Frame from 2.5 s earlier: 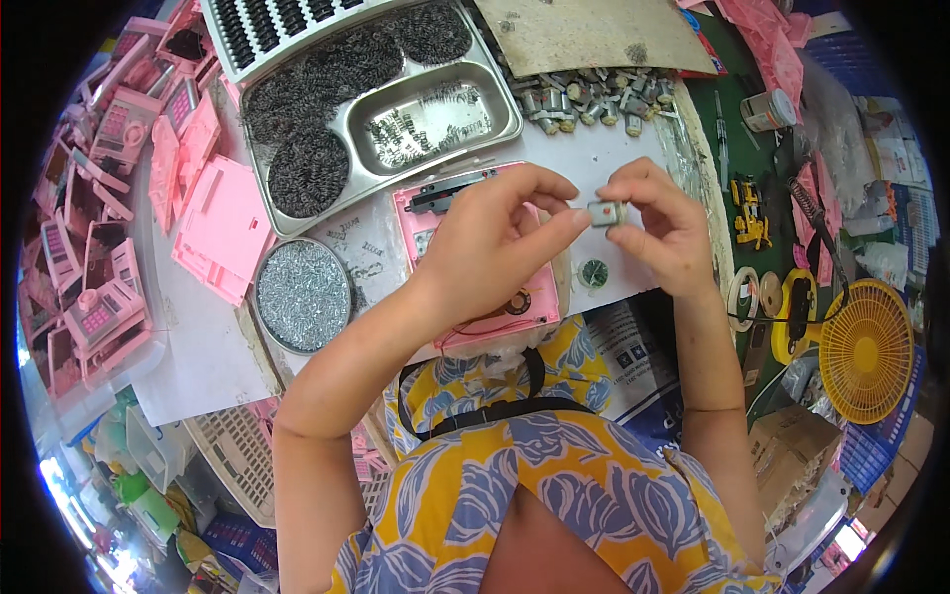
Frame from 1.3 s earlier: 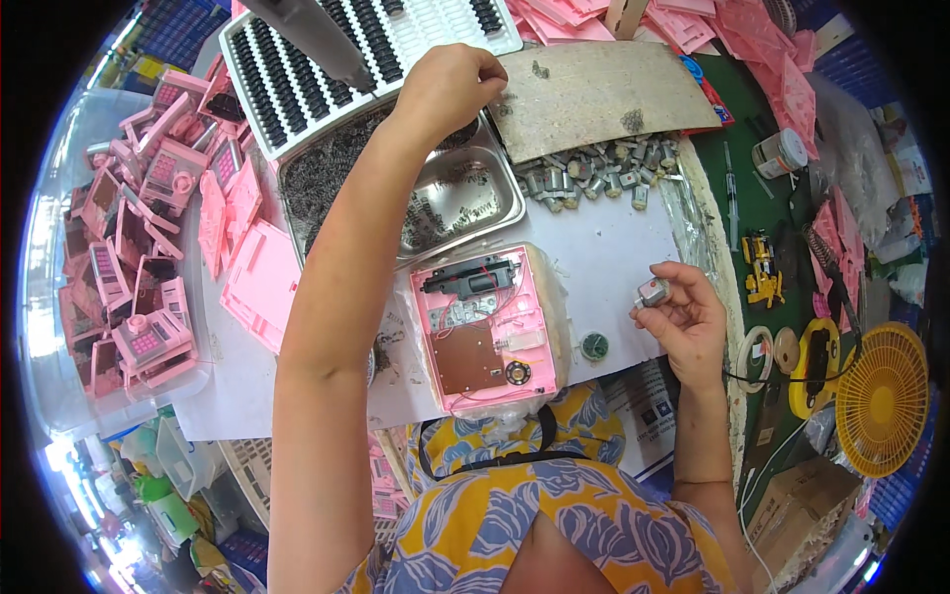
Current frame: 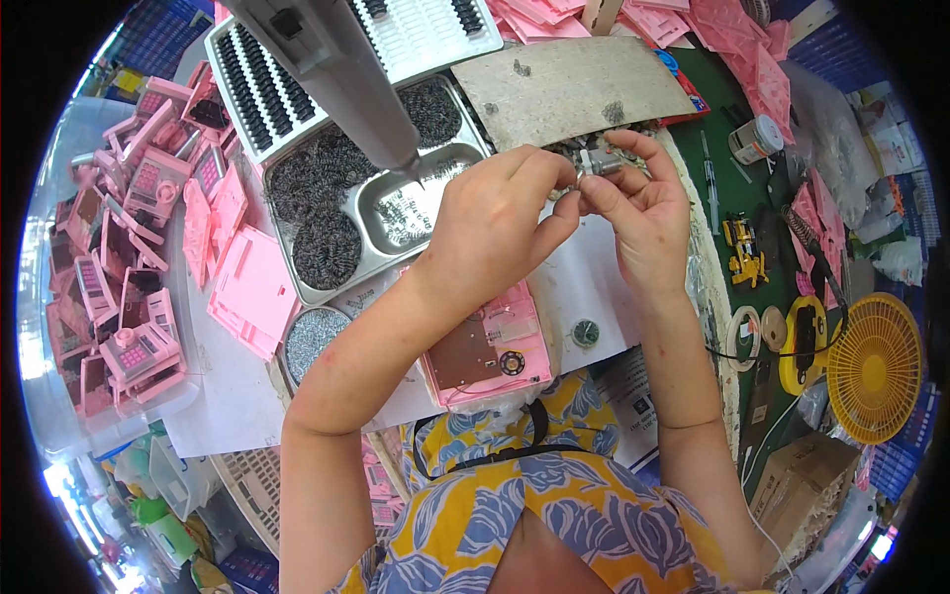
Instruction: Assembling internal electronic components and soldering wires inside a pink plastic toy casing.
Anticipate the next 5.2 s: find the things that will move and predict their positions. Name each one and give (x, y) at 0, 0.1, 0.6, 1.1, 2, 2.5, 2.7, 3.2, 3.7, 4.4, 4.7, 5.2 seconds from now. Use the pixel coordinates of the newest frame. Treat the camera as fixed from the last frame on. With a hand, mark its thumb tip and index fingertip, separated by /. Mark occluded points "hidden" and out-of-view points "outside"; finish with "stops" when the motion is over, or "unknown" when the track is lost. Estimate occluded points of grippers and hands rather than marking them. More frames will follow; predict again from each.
small silver motor: (598, 160) (599, 158) (579, 128) (579, 126) (666, 191) (600, 328) (597, 335) (545, 372) (531, 377) (524, 387) (551, 346) (552, 329)
small black spring: hidden hidden (548, 144) (548, 141) (486, 337) (499, 371) (507, 377) (528, 390) hidden hidden hidden hidden
thin red wire: (500, 285) (500, 285) (500, 285) (500, 285) (500, 285) (500, 285) (500, 285) (500, 285) (500, 285) (500, 285) (499, 290) (465, 314)
left hand: (568, 196)/(567, 178) (566, 194)/(561, 173) (533, 150)/(549, 165) (533, 137)/(545, 165) (468, 338)/(470, 318) (485, 385)/(492, 375) (494, 395)/(500, 382) (520, 398)/(510, 358) (506, 386)/(497, 371) (504, 395)/(499, 383) (490, 323)/(481, 308) (459, 333)/(454, 325)
right hand: (585, 182)/(605, 134) (582, 178)/(602, 131) (554, 153)/(579, 102) (552, 152)/(577, 100) (642, 218)/(645, 175) (609, 346)/(597, 315) (600, 343)/(588, 315) (544, 391)/(528, 335) (530, 402)/(525, 349) (530, 395)/(520, 383) (550, 360)/(549, 340) (552, 338)/(551, 316)

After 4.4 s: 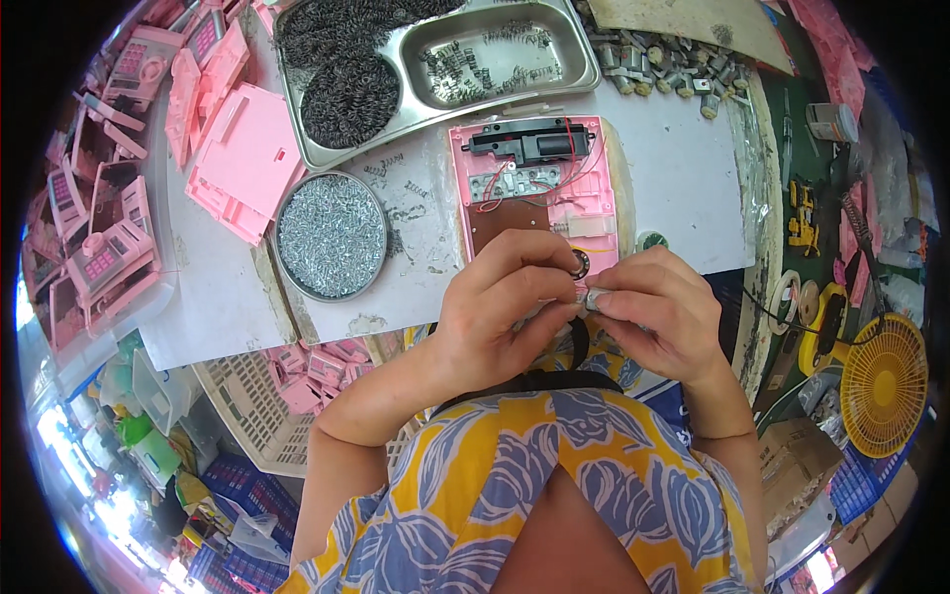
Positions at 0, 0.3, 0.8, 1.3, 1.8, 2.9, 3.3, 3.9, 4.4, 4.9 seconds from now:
small silver motor: (595, 300) (633, 256) (630, 236) (595, 207) (592, 217) (656, 200) (593, 198) (596, 195) (594, 184) hidden
thin red wire: (580, 171) (580, 174) (529, 196) (570, 203) (569, 211) (597, 194) (538, 203) (541, 198) (517, 154) (568, 164)
left hand: (566, 306)/(571, 290) (556, 213)/(551, 192) (512, 221)/(510, 209) (554, 226)/(556, 215) (553, 231)/(556, 219) (564, 195)/(561, 181) (522, 217)/(523, 201) (528, 213)/(527, 194) (531, 189)/(527, 180) (529, 192)/(523, 161)
right hand: (593, 310)/(599, 294) (623, 272)/(641, 247) (623, 247)/(639, 220) (606, 224)/(603, 194) (604, 231)/(603, 209) (656, 218)/(667, 189) (606, 213)/(606, 182) (607, 213)/(605, 182) (604, 205)/(604, 171) (557, 199)/(561, 184)

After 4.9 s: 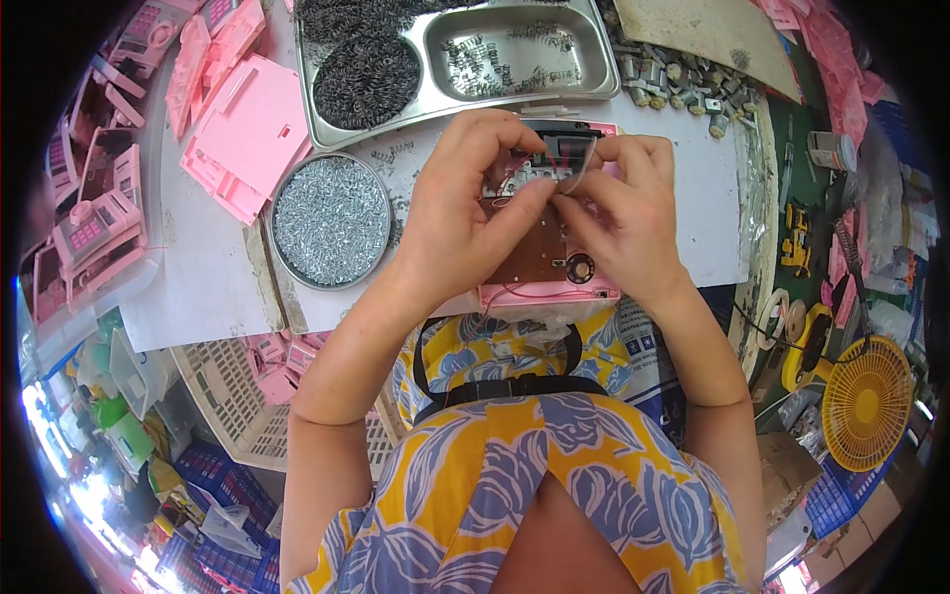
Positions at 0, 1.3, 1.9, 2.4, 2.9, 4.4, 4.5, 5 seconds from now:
black-handled soldering iron: (858, 276) (858, 276) (860, 297) (743, 282) (695, 267) (701, 277) (702, 276) (710, 263)
thin red wire: (582, 168) (596, 219) hidden hidden (610, 197) hidden hidden hidden
left hand: (543, 192)/(540, 161) (571, 236)/(581, 205) (597, 219)/(594, 210) (589, 203)/(589, 194) stops
right hand: (566, 202)/(571, 187) (600, 227)/(607, 213) (856, 279)/(856, 285) (736, 296)/(744, 282) (673, 280)/(695, 266) (674, 288)/(700, 274) (677, 286)/(703, 272) (683, 277)/(710, 260)

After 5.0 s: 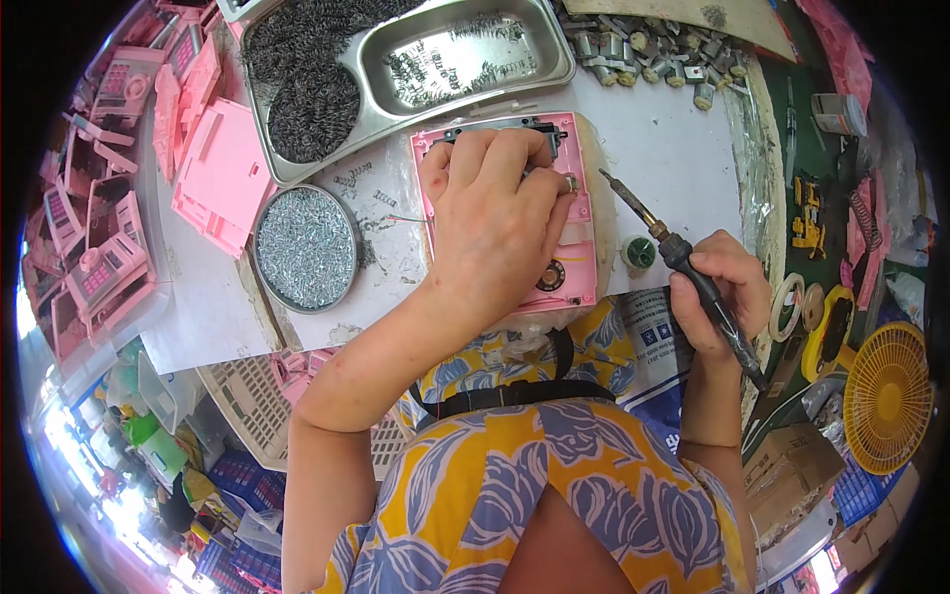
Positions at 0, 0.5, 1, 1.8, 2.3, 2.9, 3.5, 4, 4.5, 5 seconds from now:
black-handled soldering iron: (684, 264) (677, 265) (664, 258) (675, 263) (665, 266) (688, 261) (697, 260) (702, 253) (672, 261) (660, 260)
left hand: (559, 202)/(559, 187) (560, 194)/(553, 185) (558, 188)/(555, 181) (558, 184)/(551, 176) (555, 182)/(549, 177) (555, 181)/(548, 176) (548, 196)/(548, 173) (560, 186)/(558, 175) (555, 194)/(553, 182) (553, 191)/(552, 181)
right hand: (669, 274)/(698, 254) (658, 275)/(684, 257) (649, 271)/(676, 254) (655, 272)/(684, 258) (645, 272)/(672, 257) (669, 269)/(697, 252) (677, 267)/(705, 251) (684, 258)/(715, 243) (659, 273)/(686, 255) (653, 272)/(678, 257)

